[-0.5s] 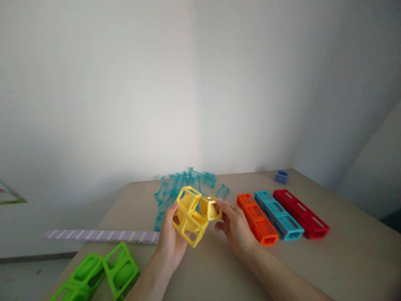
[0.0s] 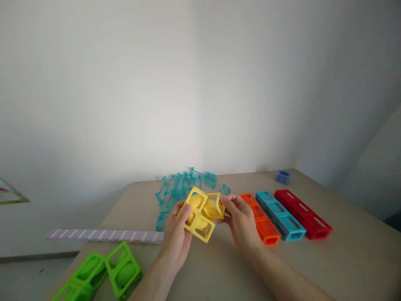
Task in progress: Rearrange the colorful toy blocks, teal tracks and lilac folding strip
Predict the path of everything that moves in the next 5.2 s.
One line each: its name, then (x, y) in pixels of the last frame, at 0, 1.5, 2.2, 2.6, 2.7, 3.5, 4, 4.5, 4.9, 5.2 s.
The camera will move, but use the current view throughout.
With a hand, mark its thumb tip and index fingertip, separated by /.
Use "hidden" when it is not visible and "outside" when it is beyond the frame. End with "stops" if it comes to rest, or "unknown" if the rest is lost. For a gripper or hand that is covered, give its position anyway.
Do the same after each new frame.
yellow multi-cube block: (197, 216) (204, 226) (202, 217) (203, 218) (203, 218) (206, 220) (202, 224) (206, 220) (244, 171) (246, 182)
left hand: (190, 204)/(189, 202) (209, 220)/(203, 209) (199, 211)/(197, 202) (199, 213)/(194, 201) (198, 213)/(194, 201) (194, 213)/(194, 201) (189, 210)/(185, 199) (195, 214)/(194, 198) (192, 213)/(200, 203) (193, 214)/(202, 207)
right hand: (223, 197)/(226, 201) (213, 207)/(212, 207) (213, 206)/(207, 204) (213, 208)/(209, 203) (213, 208)/(209, 203) (217, 204)/(211, 199) (213, 209)/(206, 201) (214, 216)/(212, 195) (250, 171)/(248, 163) (247, 174)/(246, 172)

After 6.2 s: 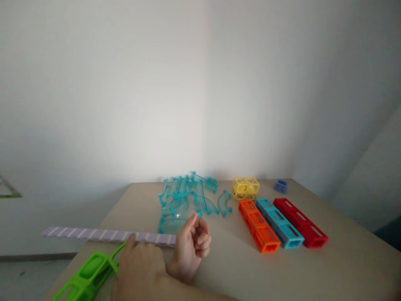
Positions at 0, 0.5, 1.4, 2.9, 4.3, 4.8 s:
green cube block: (119, 256) (193, 232) (198, 219) (211, 217) (216, 226) (198, 221)
green cube block: (86, 278) (86, 278) (86, 278) (86, 278) (123, 257) (208, 220)
right hand: (112, 279)/(124, 246) (194, 233)/(194, 209) (222, 211)/(210, 212) (215, 231)/(212, 211) (104, 289)/(111, 272) (208, 236)/(217, 239)

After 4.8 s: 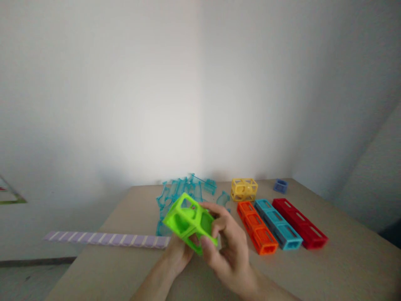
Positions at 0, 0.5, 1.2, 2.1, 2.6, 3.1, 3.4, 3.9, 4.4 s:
green cube block: (190, 224) (170, 219) (161, 222) (196, 232) (201, 239) (200, 238) (197, 242) (174, 215) (172, 213)
green cube block: (191, 224) (204, 223) (202, 233) (222, 212) (217, 219) (216, 220) (213, 223) (197, 231) (202, 228)
left hand: (193, 218)/(194, 217) (165, 212)/(176, 203) (158, 212)/(171, 198) (191, 216)/(197, 221) (203, 223)/(206, 215) (204, 223)/(207, 220) (203, 227)/(206, 219) (164, 209)/(173, 206) (163, 210)/(168, 204)
right hand: (201, 239)/(209, 241) (208, 222)/(215, 227) (205, 238)/(211, 230) (225, 206)/(218, 210) (220, 212)/(210, 214) (217, 212)/(210, 217) (218, 215)/(208, 217) (196, 245)/(194, 226) (203, 224)/(200, 227)

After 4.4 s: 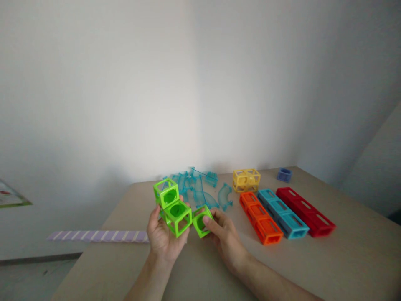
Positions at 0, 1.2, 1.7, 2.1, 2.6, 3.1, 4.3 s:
green cube block: (172, 207) (189, 209) (198, 219) (201, 220) (186, 209) (194, 213) (205, 231)
green cube block: (203, 222) (220, 209) (226, 208) (217, 211) (207, 219) (223, 203) (213, 216)
left hand: (163, 205)/(168, 199) (187, 205)/(185, 202) (192, 207)/(194, 207) (192, 208)/(199, 206) (177, 200)/(183, 196) (188, 205)/(188, 202) (204, 214)/(198, 207)
right hand: (205, 217)/(203, 220) (224, 202)/(222, 204) (228, 200)/(228, 202) (218, 208)/(213, 209) (207, 215)/(207, 209) (221, 200)/(222, 197) (208, 213)/(208, 214)

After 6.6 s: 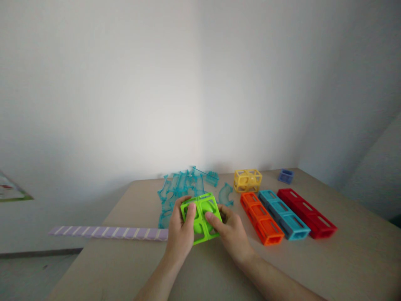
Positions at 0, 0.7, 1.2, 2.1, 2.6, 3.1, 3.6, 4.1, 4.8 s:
green cube block: (200, 220) (208, 215) (208, 215) (281, 176) (278, 178) stops
green cube block: (209, 206) (216, 202) (216, 202) hidden hidden hidden hidden hidden hidden
small dark blue cube: (286, 176) (286, 176) (286, 176) hidden hidden (297, 175) (302, 178) stops
left hand: (193, 203)/(191, 199) (206, 217)/(195, 198) (202, 213)/(200, 202) (202, 215)/(201, 200) (201, 215)/(202, 203) (204, 216)/(206, 208) (211, 222)/(214, 218) (212, 225)/(216, 221) (210, 217)/(213, 223)
right hand: (206, 212)/(205, 210) (218, 210)/(213, 202) (218, 207)/(213, 206) (293, 175)/(292, 173) (308, 182)/(304, 171) (294, 179)/(296, 178) (307, 178)/(308, 180) (306, 179)/(305, 178) (271, 210)/(263, 204)

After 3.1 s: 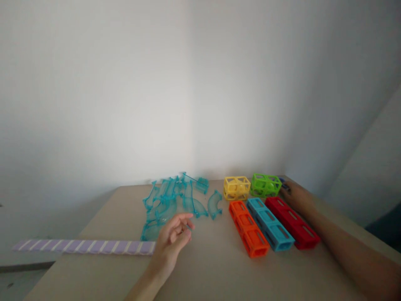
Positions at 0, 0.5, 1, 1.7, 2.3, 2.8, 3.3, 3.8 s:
long orange block: (249, 228) (249, 228) (249, 228) (249, 228) (220, 219) (229, 228) (231, 232) (225, 219)
long light blue block: (270, 224) (270, 224) (270, 224) (270, 224) (246, 226) (271, 229) (271, 233) (277, 222)
long red block: (293, 222) (293, 222) (293, 222) (293, 222) (254, 247) (290, 252) (292, 246) (299, 236)
left hand: (189, 228)/(192, 218) (195, 234)/(200, 229) (197, 238)/(202, 232) (195, 228)/(199, 234) (199, 236)/(202, 225) (221, 254)/(232, 229) (226, 237)/(225, 216) (224, 228)/(218, 217)
right hand: (281, 186)/(283, 186) (293, 185)/(294, 187) (292, 187)/(291, 186) (257, 220)/(249, 214) (259, 236)/(244, 223) (266, 215)/(268, 202) (266, 221)/(267, 205) (246, 231)/(242, 214)

